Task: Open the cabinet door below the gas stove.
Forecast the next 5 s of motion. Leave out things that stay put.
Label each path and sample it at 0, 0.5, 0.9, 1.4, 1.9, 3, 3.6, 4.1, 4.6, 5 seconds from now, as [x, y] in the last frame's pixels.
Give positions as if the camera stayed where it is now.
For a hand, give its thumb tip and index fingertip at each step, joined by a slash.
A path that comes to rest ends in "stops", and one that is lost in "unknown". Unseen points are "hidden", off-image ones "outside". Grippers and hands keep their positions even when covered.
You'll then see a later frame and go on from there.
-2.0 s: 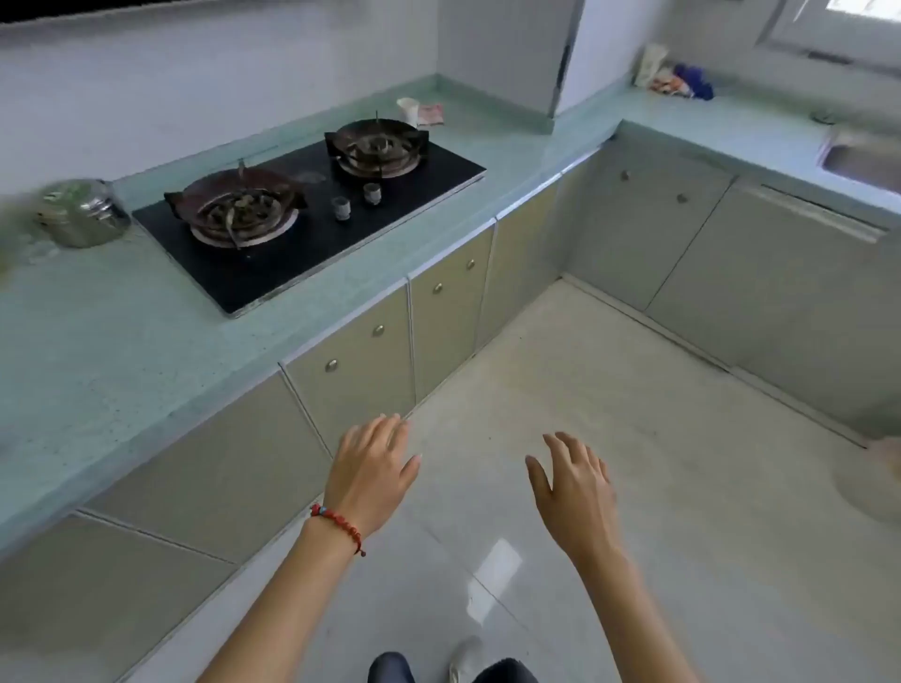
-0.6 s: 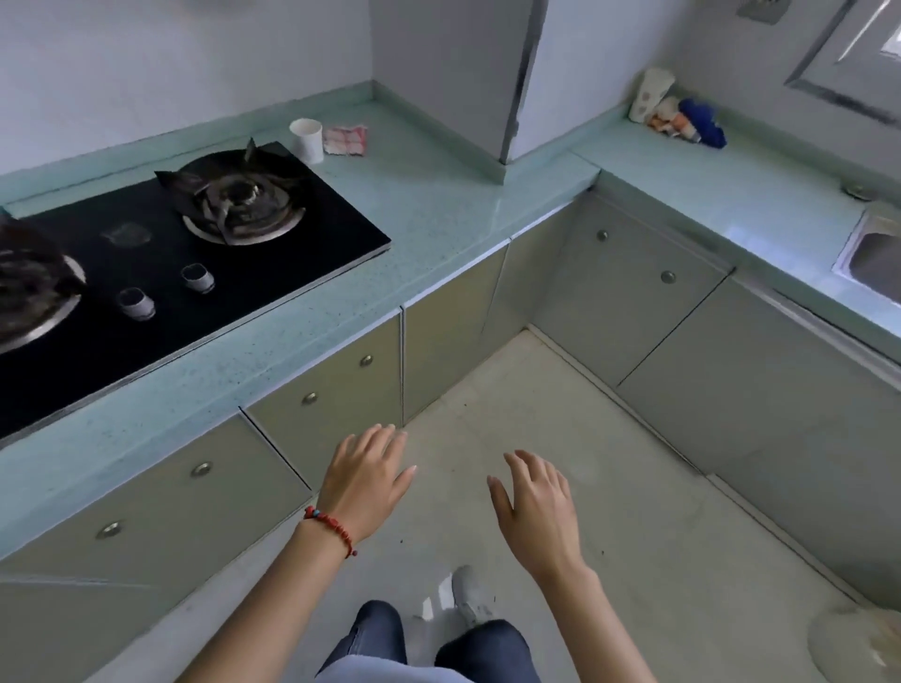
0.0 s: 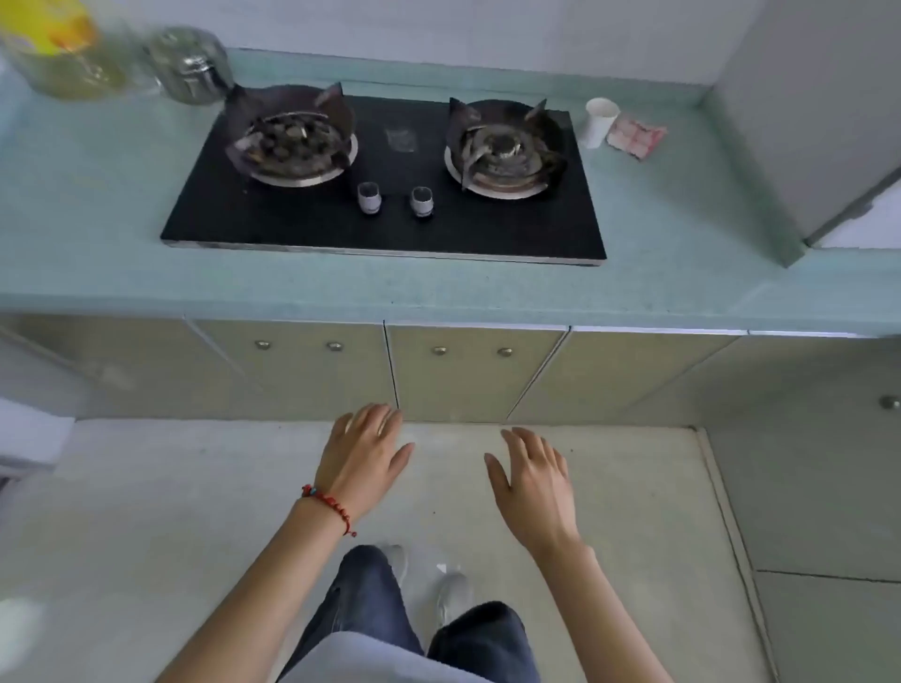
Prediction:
olive cabinet door (left-hinged): [313, 369] [313, 369] [313, 369] [313, 369] [302, 369] [296, 387] [276, 395] [265, 406] [252, 420] [245, 425]
olive cabinet door (right-hinged): [465, 373] [465, 373] [465, 373] [465, 373] [480, 373] [496, 391] [495, 401] [510, 414] [521, 429] [534, 435]
left hand: [406, 442]/[391, 428] [372, 400]/[360, 391] [361, 351]/[365, 345] [367, 336]/[364, 320] [366, 340]/[363, 314] [357, 368]/[346, 377] [328, 410]/[313, 411] [299, 445]/[286, 446] [252, 482]/[246, 481] [216, 501]/[213, 497]
right hand: [489, 455]/[501, 451] [420, 384]/[422, 379] [414, 345]/[412, 341] [395, 326]/[395, 314] [391, 330]/[395, 316] [397, 378]/[407, 390] [425, 429]/[437, 436] [462, 467]/[470, 474] [512, 497]/[513, 507] [546, 517]/[541, 525]

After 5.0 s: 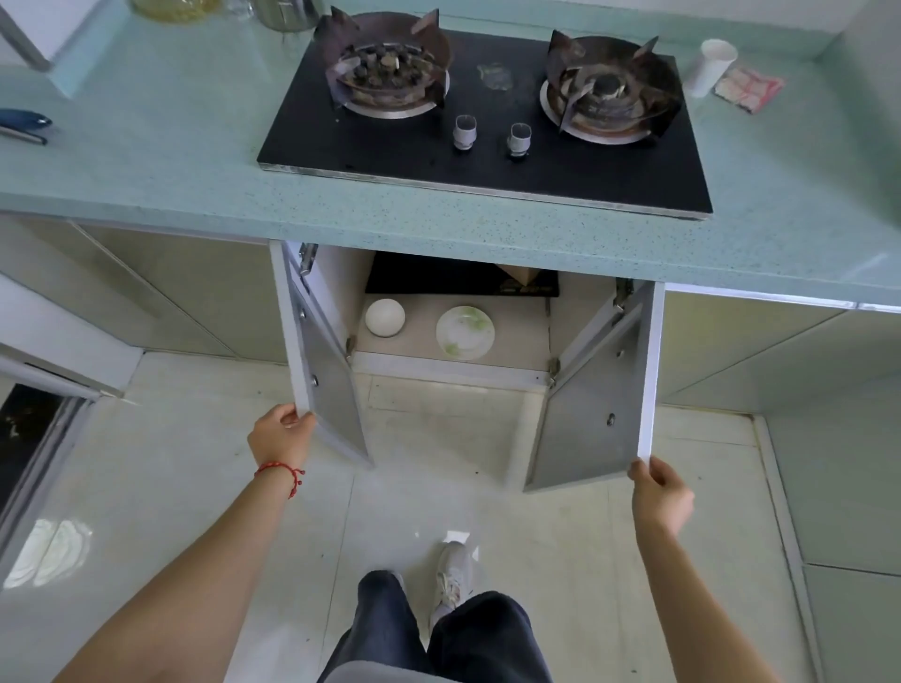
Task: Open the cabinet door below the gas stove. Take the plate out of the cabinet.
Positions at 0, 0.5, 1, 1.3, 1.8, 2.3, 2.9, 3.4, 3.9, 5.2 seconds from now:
olive cabinet door (left-hinged): [318, 359] [271, 362] stops
olive cabinet door (right-hinged): [602, 399] [636, 400] stops
left hand: [311, 415]/[307, 412] [284, 455]/[284, 452] [359, 485]/[352, 454] [371, 482]/[368, 456] [417, 420]/[407, 394] [437, 364]/[428, 348] [441, 334]/[432, 323] [439, 340]/[432, 329] [441, 337]/[434, 327] [439, 347]/[439, 341]
right hand: [636, 469]/[630, 476] [596, 479]/[601, 480] [460, 495]/[479, 468] [453, 482]/[471, 451] [500, 411]/[513, 387] [516, 359]/[527, 345] [498, 345]/[507, 334] [491, 346]/[498, 335] [489, 343]/[493, 335] [485, 352]/[486, 349]

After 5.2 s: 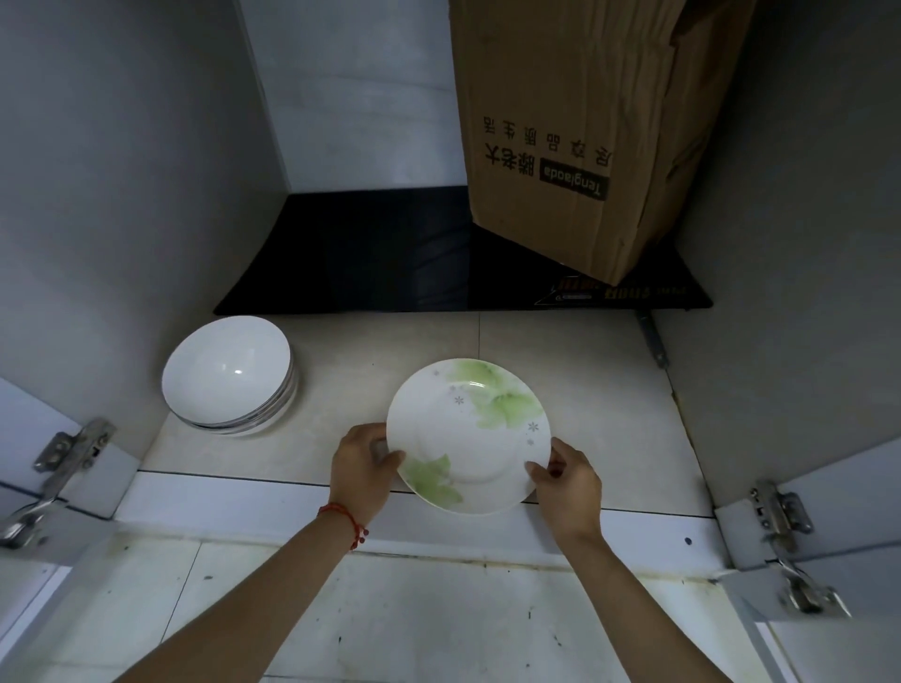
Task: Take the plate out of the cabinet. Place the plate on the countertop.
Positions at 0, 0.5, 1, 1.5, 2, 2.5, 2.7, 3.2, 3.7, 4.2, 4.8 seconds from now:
white plate with green leaf pattern: [469, 435] [473, 442] [480, 476] [515, 627] hidden hidden hidden hidden hidden hidden hidden
left hand: [398, 454]/[399, 434] [392, 462]/[396, 442] [390, 491]/[392, 469] [355, 675]/[361, 641] unknown
right hand: [531, 465]/[532, 454] [542, 450]/[548, 456] [558, 494]/[566, 516] [653, 650]/outside unknown

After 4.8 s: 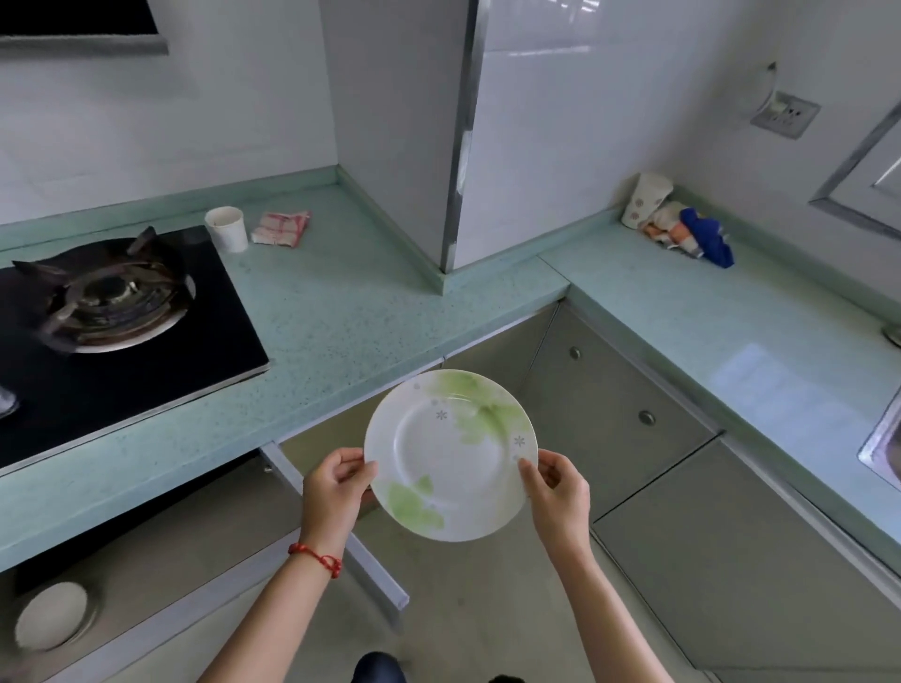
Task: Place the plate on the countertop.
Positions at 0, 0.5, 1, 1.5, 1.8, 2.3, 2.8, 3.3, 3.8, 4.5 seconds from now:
white plate with green leaf pattern: [450, 455] [420, 365] [426, 321] [391, 288] [362, 281] [345, 282] [346, 285] [340, 281] [332, 276] [331, 271]
left hand: [375, 461]/[373, 453] [359, 395]/[358, 387] [378, 353]/[376, 343] [346, 315]/[344, 305] [318, 304]/[317, 293] [304, 307]/[300, 300] [305, 309]/[301, 301] [301, 301]/[297, 299] stops
right hand: [521, 459]/[522, 456] [473, 352]/[475, 347] [468, 301]/[468, 298] [432, 274]/[433, 275] [401, 269]/[404, 276] [382, 269]/[386, 273] [381, 270]/[383, 275] [377, 268]/[379, 274] [369, 260]/[368, 264] [375, 264]/[372, 264]

